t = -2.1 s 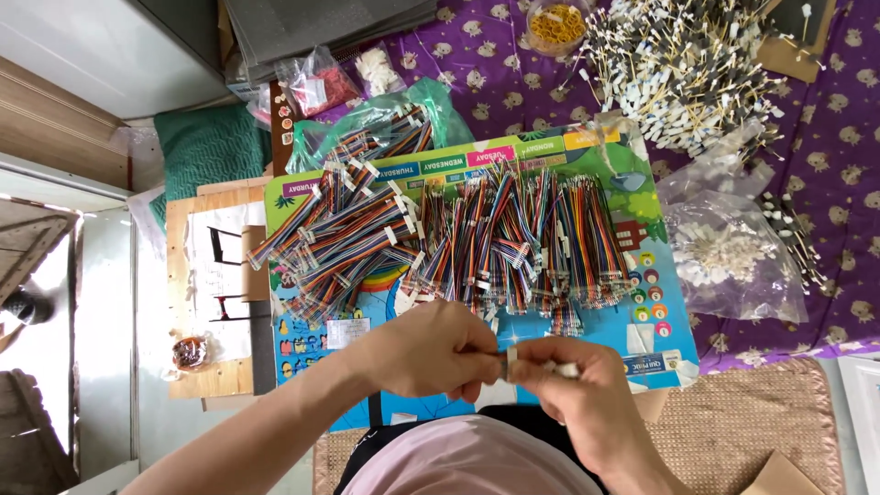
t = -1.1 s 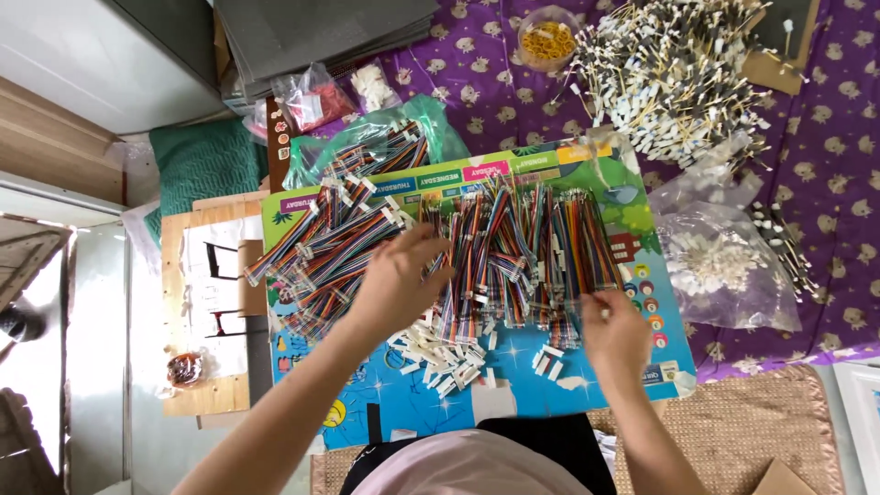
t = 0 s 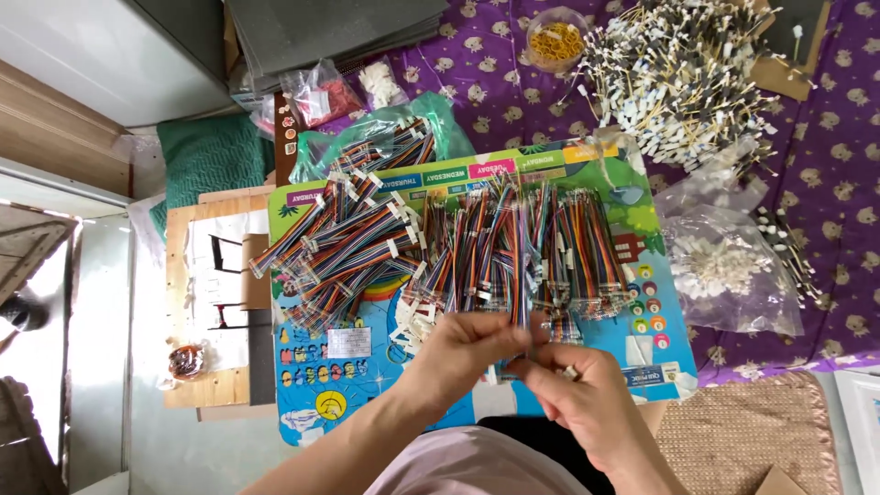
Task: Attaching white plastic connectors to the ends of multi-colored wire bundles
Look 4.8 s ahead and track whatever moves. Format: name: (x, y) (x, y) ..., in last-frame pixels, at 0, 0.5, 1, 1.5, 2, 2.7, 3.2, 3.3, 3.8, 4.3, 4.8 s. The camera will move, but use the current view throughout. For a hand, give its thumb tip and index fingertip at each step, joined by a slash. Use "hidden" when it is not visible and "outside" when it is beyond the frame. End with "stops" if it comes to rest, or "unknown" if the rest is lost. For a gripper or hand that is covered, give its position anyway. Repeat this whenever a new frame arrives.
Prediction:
multi-colored wire bundle: (523, 286) (490, 350) (483, 387) (476, 397) (473, 396) (465, 397) (469, 398) (465, 396) (464, 413) (460, 401) (447, 415)
handful of white plastic connectors: (568, 373) (577, 364) (587, 354) (574, 366) (573, 381) (572, 384) (565, 388) (562, 385) (556, 386) (561, 414) (577, 418)
left hand: (527, 335)/(532, 350) (511, 284)/(522, 308) (531, 349)/(516, 371) (530, 365)/(506, 390) (524, 362)/(512, 381) (519, 361)/(521, 378) (522, 359)/(525, 379) (521, 360)/(521, 377) (516, 392)/(523, 405) (514, 378)/(518, 391) (511, 402)/(509, 417)
right hand: (518, 368)/(512, 380) (536, 369)/(535, 400) (540, 321)/(538, 334) (529, 330)/(531, 350) (532, 338)/(539, 374) (529, 338)/(505, 341) (531, 339)/(510, 345) (529, 339)/(507, 341) (540, 356)/(530, 355) (528, 359)/(521, 354) (534, 378)/(524, 377)

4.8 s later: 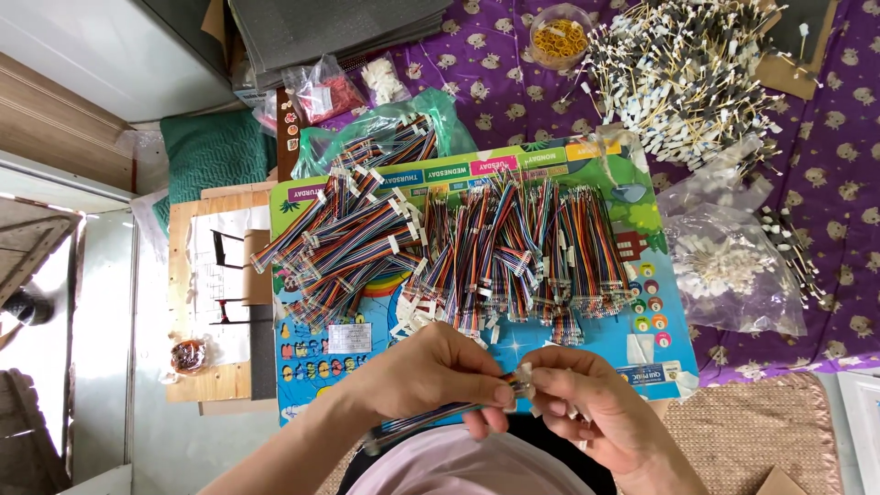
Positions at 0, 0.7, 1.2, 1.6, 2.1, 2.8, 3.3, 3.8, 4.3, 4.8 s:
multi-colored wire bundle: (447, 411) (423, 401) (422, 398) (420, 397) (423, 400) (422, 401) (426, 401) (434, 391) (451, 384) (471, 374)
handful of white plastic connectors: (577, 415) (574, 409) (572, 400) (569, 395) (570, 394) (565, 400) (571, 391) (571, 381) (562, 387) (566, 375)
white plastic connector: (524, 378) (518, 393) (518, 399) (514, 397) (519, 398) (518, 401) (517, 386) (519, 368) (513, 373) (515, 362)
left hand: (511, 398)/(508, 414) (498, 403)/(495, 417) (495, 405)/(488, 419) (494, 402)/(494, 418) (495, 405)/(495, 423) (497, 409)/(481, 422) (500, 398)/(481, 415) (507, 382)/(488, 402) (503, 384)/(484, 411) (502, 375)/(481, 405)
right hand: (534, 375)/(525, 375) (526, 388)/(518, 386) (522, 395)/(514, 397) (523, 391)/(518, 392) (528, 395)/(521, 388) (525, 400)/(520, 396) (521, 385)/(525, 387) (525, 371)/(523, 370) (514, 375)/(511, 366) (517, 367)/(513, 355)

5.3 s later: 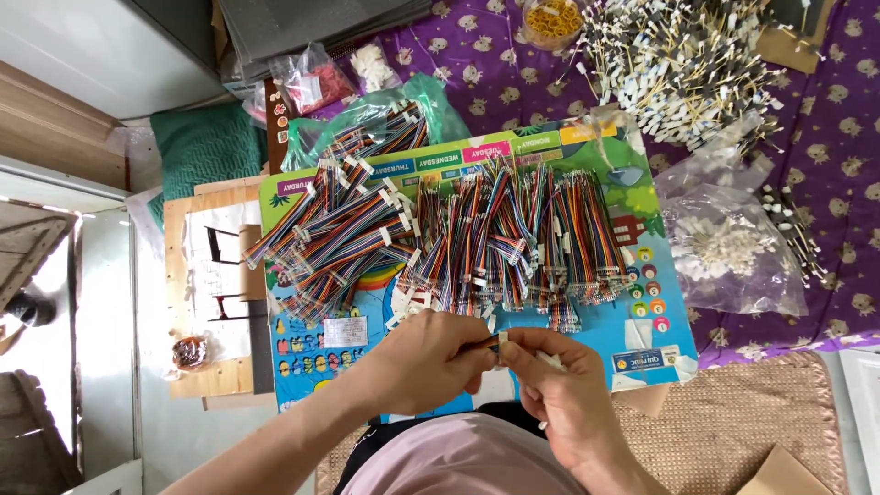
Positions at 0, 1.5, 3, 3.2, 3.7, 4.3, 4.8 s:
multi-colored wire bundle: hidden (513, 249) (471, 386) (476, 400) (456, 383) (440, 393) (412, 383)
handful of white plastic connectors: (550, 362) (579, 388) (586, 361) (579, 378) (572, 359) (576, 375) (573, 369)
left hand: (490, 356)/(473, 379) (537, 311)/(523, 335) (529, 346)/(533, 359) (532, 353)/(541, 367) (510, 339)/(514, 353) (510, 374)/(519, 385) (492, 391)/(487, 403)
right hand: (507, 346)/(501, 343) (569, 323)/(558, 372) (540, 312)/(525, 342) (541, 318)/(526, 331) (565, 325)/(546, 321) (525, 366)/(505, 357) (528, 373)/(520, 366)

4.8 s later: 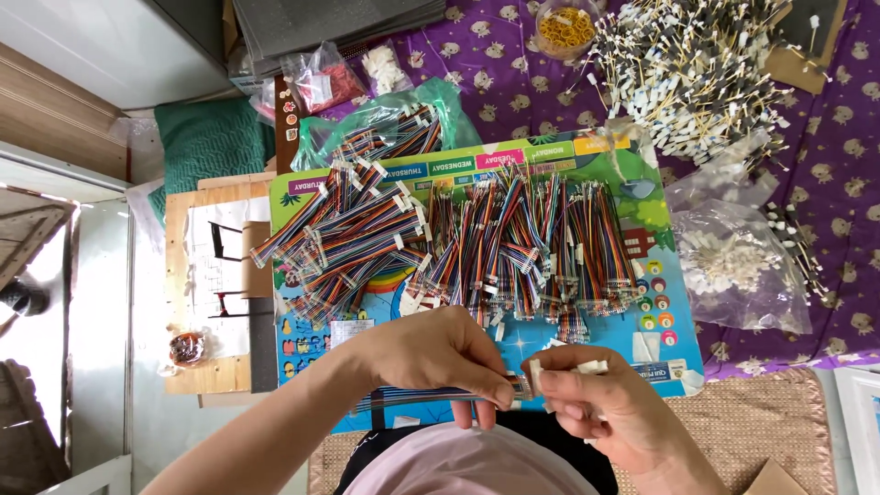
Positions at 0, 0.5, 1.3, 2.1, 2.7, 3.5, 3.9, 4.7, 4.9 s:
multi-colored wire bundle: (437, 393) (443, 393) (440, 387) (443, 399) (471, 375) (368, 229) stops
multi-colored wire bundle: hidden hidden hidden hidden hidden (604, 249) (603, 251) (543, 285) (523, 312)
handful of white plastic connectors: (586, 380) (592, 380) (582, 378) (568, 384) (563, 376) (636, 320) (634, 315) (574, 380) (567, 394)
white plastic connector: (535, 375) (536, 382) (533, 383) (520, 379) (516, 368) hidden hidden hidden hidden
left hand: (510, 401)/(503, 413) (514, 398)/(511, 415) (518, 397)/(494, 414) (515, 393)/(497, 409) (507, 379)/(480, 402) (429, 243)/(419, 212) (497, 283)/(503, 290) (547, 362)/(560, 349) (533, 317)/(544, 325)
right hand: (541, 383)/(532, 374) (540, 387)/(537, 380) (540, 386)/(537, 379) (522, 381)/(522, 374) (516, 375)/(515, 366) (616, 304)/(613, 305) (611, 303)/(610, 311) (535, 374)/(543, 404) (524, 390)/(536, 416)

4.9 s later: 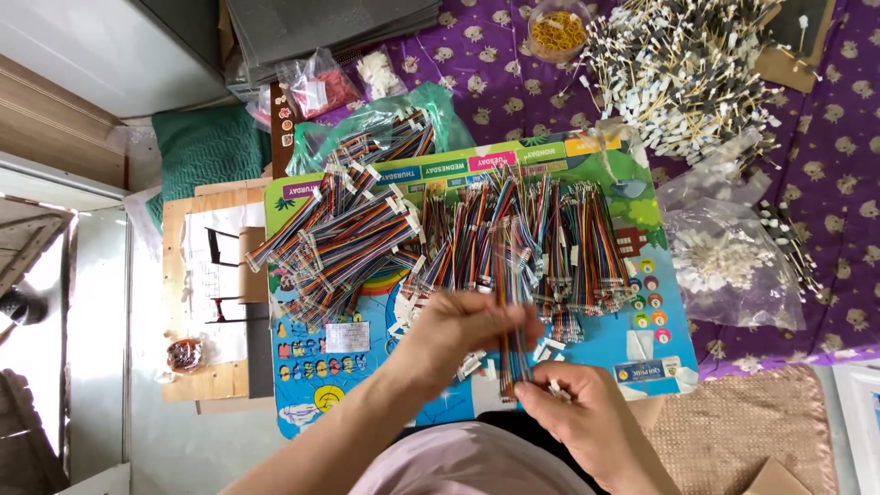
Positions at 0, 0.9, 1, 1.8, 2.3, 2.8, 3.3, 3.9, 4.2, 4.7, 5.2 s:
multi-colored wire bundle: (512, 309) (473, 391) (473, 394) (455, 376) (444, 399) (437, 392) (434, 385) (435, 381) (431, 384) (445, 377) (458, 363)
handful of white plastic connectors: (558, 391) (580, 361) (576, 381) (558, 365) (559, 402) (571, 394) (585, 401) (585, 394) (576, 367) (561, 373) (557, 371)
left hand: (521, 314)/(533, 322) (522, 352)/(515, 374) (519, 352)/(529, 360) (508, 338)/(514, 351) (513, 379)/(517, 393) (514, 384)/(517, 393) (511, 387)/(502, 402) (508, 387)/(495, 400) (510, 385)/(493, 399) (502, 370)/(491, 393) (498, 363)/(477, 390)
right hand: (515, 388)/(527, 414) (539, 320)/(561, 362) (546, 320)/(571, 364) (569, 318)/(504, 303) (530, 359)/(516, 349) (532, 370)/(517, 356) (544, 373)/(532, 366) (535, 378)/(527, 369) (522, 370)/(523, 368) (515, 375)/(510, 365) (508, 372)/(508, 364)

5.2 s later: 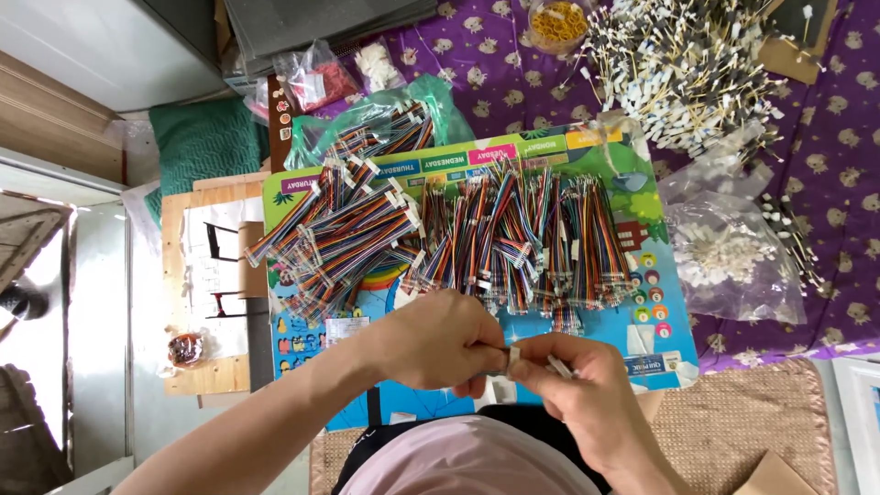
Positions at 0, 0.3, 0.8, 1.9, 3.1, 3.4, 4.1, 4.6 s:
multi-colored wire bundle: (461, 363) (488, 343) (487, 344) (382, 287) stops
multi-colored wire bundle: hidden hidden hidden (602, 262) (491, 314) (491, 369) (468, 364) (465, 401)
handful of white plastic connectors: (560, 367) (559, 359) (546, 360) hidden hidden hidden (576, 350) (560, 396)
white plastic connector: (514, 357) (517, 343) (507, 343) (416, 245) stops
left hand: (501, 360)/(479, 387) (501, 346)/(472, 359) (493, 351)/(475, 356) (541, 314)/(528, 338) (480, 236)/(500, 231) (547, 326)/(526, 354) (506, 315)/(513, 332) (524, 376)/(528, 390)
right hand: (510, 369)/(510, 361) (518, 354)/(518, 342) (509, 352)/(508, 342) (621, 321)/(611, 313) (510, 393)/(537, 434) (545, 294)/(565, 341) (573, 318)/(543, 308) (534, 344)/(519, 332)

